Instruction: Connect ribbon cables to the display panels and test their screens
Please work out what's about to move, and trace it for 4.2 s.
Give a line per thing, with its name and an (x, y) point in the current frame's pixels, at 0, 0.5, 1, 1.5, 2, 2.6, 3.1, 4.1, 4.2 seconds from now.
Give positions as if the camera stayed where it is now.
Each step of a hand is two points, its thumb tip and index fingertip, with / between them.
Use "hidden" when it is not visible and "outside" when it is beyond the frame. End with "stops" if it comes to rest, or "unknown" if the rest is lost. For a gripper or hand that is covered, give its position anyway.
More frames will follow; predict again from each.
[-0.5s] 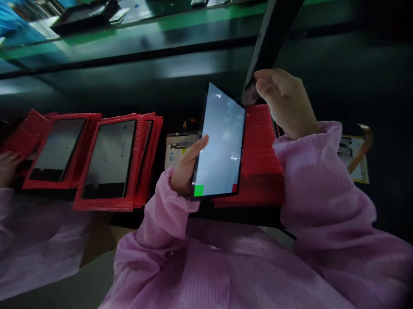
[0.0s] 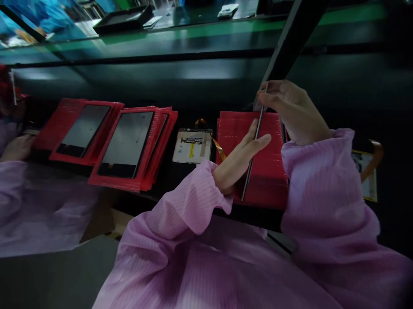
display panel: (256, 142) (253, 145) (251, 146) (274, 155) (253, 153) stops
orange ribbon cable: (219, 150) (219, 150) (219, 150) (219, 150) (219, 150) (234, 147) stops
left hand: (270, 134)/(275, 117) (203, 153)/(203, 145) (205, 154)/(207, 145) (218, 167)/(220, 156) stops
right hand: (259, 97)/(258, 90) (261, 96)/(262, 90) (261, 97)/(261, 89) (292, 112)/(294, 110) (276, 127)/(271, 119) (237, 182)/(235, 182) (236, 177)/(235, 178) (240, 178)/(236, 180) (239, 177)/(238, 178)

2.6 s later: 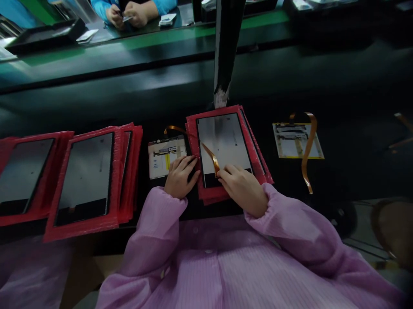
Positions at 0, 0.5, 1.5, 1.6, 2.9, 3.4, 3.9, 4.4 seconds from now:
display panel: (224, 148) (224, 148) (224, 148) (224, 148) (224, 151) (225, 168) (128, 135) (88, 198)
red bubble-wrap sleeve: (225, 153) (225, 153) (225, 153) (225, 153) (224, 156) (217, 182) (147, 201) (92, 203)
orange ribbon cable: (205, 148) (207, 148) (206, 149) (206, 149) (189, 160) stops
left hand: (199, 171)/(198, 159) (198, 171)/(198, 159) (198, 171)/(199, 159) (198, 171)/(199, 159) (208, 195)/(205, 181) (205, 189)/(205, 184) (64, 194)/(61, 166) (52, 234)/(57, 217)
right hand: (220, 179)/(218, 179) (217, 175)/(217, 176) (221, 175)/(218, 178) (220, 174)/(219, 176) (257, 163)/(258, 167) unknown

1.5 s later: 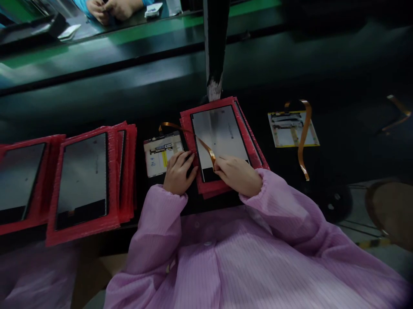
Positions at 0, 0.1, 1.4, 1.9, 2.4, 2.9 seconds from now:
display panel: (219, 142) (219, 142) (221, 144) (222, 161) (118, 131) (86, 200)
red bubble-wrap sleeve: (220, 146) (220, 146) (221, 148) (222, 168) (157, 188) (93, 203)
orange ribbon cable: (202, 143) (202, 144) (186, 156) stops
left hand: (196, 166)/(196, 154) (196, 166)/(196, 154) (207, 188)/(203, 175) (203, 183)/(203, 178) (57, 197)/(51, 169) (53, 238)/(56, 221)
right hand: (219, 168)/(216, 171) (218, 167)/(217, 169) (254, 153)/(255, 158) unknown

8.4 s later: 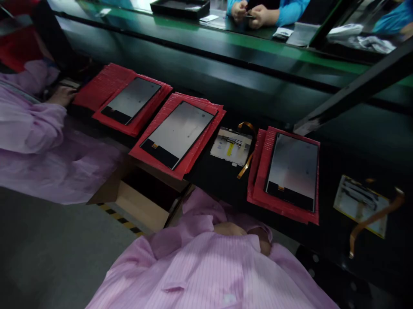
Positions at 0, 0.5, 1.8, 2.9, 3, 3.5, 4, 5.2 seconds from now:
blue pen: hidden (298, 252) (180, 133) (181, 134) (181, 134) (189, 126) (188, 147) (215, 111)
blue pen cap: hidden hidden (160, 165) (163, 169) (163, 170) (162, 169) (156, 162) (145, 173)

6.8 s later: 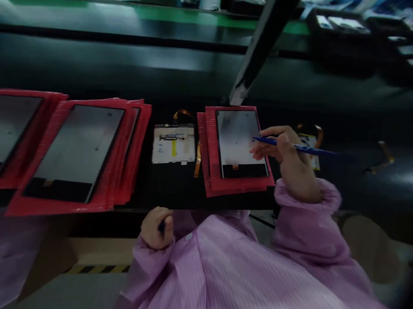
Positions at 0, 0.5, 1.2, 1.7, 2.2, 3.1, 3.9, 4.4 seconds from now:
orange ribbon cable: (198, 150) (198, 150) (198, 150) (198, 150) (198, 150) (198, 150) (213, 122) (209, 129)
blue pen: (297, 148) (278, 158) (282, 157) (261, 187) (252, 197) (270, 134) (272, 139) (272, 139)
blue pen cap: (162, 227) (212, 211) (212, 205) (220, 207) (220, 213) hidden hidden hidden
left hand: (170, 215)/(170, 214) (221, 205)/(214, 204) (215, 207)/(216, 203) (227, 211)/(228, 205) (228, 221)/(224, 187) (194, 166)/(192, 169) (224, 141)/(221, 144) (228, 171)/(223, 156)
right hand: (274, 133)/(259, 136) (252, 151)/(257, 158) (255, 152)/(261, 162) (228, 192)/(239, 198) (222, 201)/(205, 206) (263, 150)/(266, 144) (247, 144)/(245, 143) (217, 142)/(219, 147)

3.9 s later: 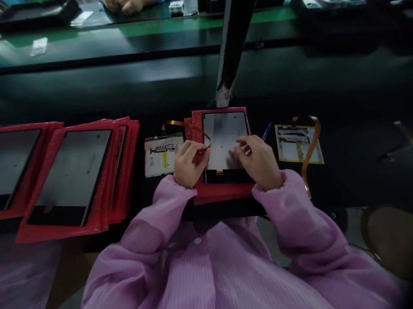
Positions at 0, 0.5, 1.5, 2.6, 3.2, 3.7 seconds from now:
orange ribbon cable: (197, 130) (197, 136) (190, 139) (186, 139) (188, 142) (189, 145)
left hand: (208, 148)/(206, 151) (218, 178)/(211, 162) (206, 194)/(207, 184) (192, 146)/(195, 156) (192, 143)/(198, 147) (192, 141)/(198, 145)
right hand: (235, 146)/(233, 145) (204, 148)/(207, 153) (203, 163)/(203, 162) (202, 157)/(194, 152) (196, 162)/(197, 156) (192, 169)/(196, 172)

